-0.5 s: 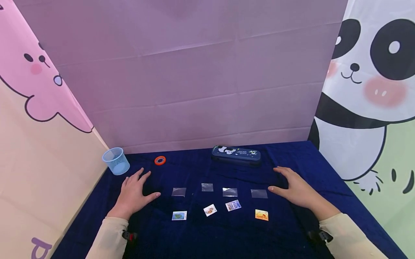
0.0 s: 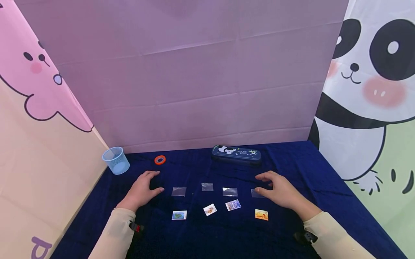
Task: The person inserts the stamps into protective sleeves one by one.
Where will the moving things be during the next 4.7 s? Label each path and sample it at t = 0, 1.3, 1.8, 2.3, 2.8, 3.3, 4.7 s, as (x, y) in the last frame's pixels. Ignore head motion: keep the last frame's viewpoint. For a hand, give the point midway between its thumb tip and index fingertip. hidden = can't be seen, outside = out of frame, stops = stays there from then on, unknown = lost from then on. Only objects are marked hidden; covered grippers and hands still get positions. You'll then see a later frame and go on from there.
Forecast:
clear plastic stamp sleeve: (179, 191) (179, 192) (176, 190) (167, 190) (159, 188) (153, 187) (153, 182)
blue and green stamp: (180, 215) (180, 215) (180, 215) (180, 215) (180, 215) (180, 215) (188, 201)
left hand: (171, 178) (185, 188) (180, 187) (172, 187) (165, 186) (158, 184) (158, 179)
right hand: (262, 181) (238, 187) (231, 187) (217, 190) (202, 200) (192, 205) (202, 197)

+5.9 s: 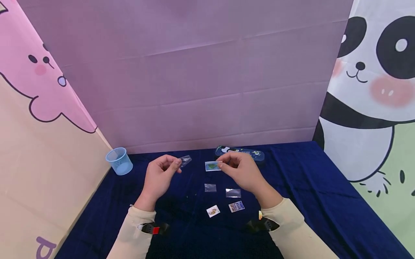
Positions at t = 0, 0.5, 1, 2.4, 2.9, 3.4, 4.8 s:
clear plastic stamp sleeve: (185, 161) (199, 164) (201, 167) (203, 170) stops
blue and green stamp: (213, 166) (217, 160) (215, 162) (209, 170) (209, 169) (208, 169) (206, 171)
left hand: (189, 161) (201, 164) (204, 167) (207, 166) (205, 164) (203, 163) (207, 165)
right hand: (225, 162) (230, 158) (229, 159) (222, 166) (224, 165) (224, 165) (222, 171)

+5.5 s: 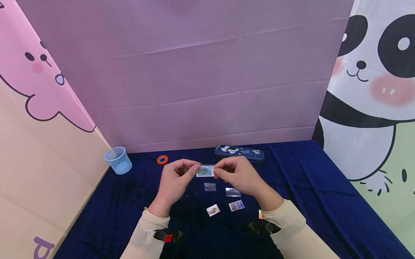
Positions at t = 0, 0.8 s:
clear plastic stamp sleeve: (205, 170) (193, 166)
blue and green stamp: (205, 170) (192, 167)
left hand: (208, 165) (196, 163)

